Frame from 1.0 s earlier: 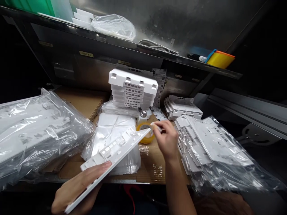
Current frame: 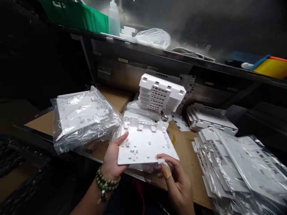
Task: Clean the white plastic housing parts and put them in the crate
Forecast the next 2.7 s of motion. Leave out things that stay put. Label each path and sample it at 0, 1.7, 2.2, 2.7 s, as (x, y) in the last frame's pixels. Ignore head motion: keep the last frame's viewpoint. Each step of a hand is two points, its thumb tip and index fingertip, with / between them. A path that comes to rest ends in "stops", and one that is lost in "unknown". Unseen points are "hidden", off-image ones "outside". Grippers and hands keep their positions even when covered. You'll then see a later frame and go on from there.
white plastic housing: (146, 143) hidden hidden (141, 165)
small white cleaning sponge: (161, 161) (174, 160) (183, 143) (184, 146)
right hand: (163, 167)/(160, 162) (180, 163)/(177, 158) (186, 147)/(183, 141) (187, 150)/(186, 146)

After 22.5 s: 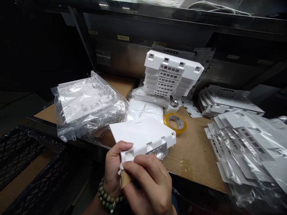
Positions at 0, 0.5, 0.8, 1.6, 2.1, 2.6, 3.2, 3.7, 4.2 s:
white plastic housing: hidden (150, 140) (142, 140) (156, 146) (157, 152) (164, 154) (165, 155) (165, 145) (158, 141)
small white cleaning sponge: (122, 169) (205, 165) (198, 162) (206, 153) (215, 163) (222, 160) (223, 163) (221, 165) (140, 177)
right hand: (129, 169)/(124, 164) (209, 163)/(203, 162) (205, 158)/(198, 156) (208, 152)/(196, 149) (217, 166)/(217, 162) (229, 158)/(216, 158) (232, 161)/(219, 162) (223, 164)/(220, 161) (148, 176)/(144, 171)

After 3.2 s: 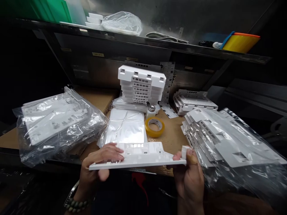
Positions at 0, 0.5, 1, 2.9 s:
white plastic housing: (137, 156) (142, 148) (134, 145) hidden
small white cleaning sponge: (185, 152) (185, 155) (113, 182) (173, 135)
left hand: (105, 173)/(121, 160) (117, 143)/(130, 135) (119, 136)/(116, 126) unknown
right hand: (189, 149)/(183, 153) (186, 153)/(185, 151) (121, 180)/(116, 176) (175, 138)/(175, 135)

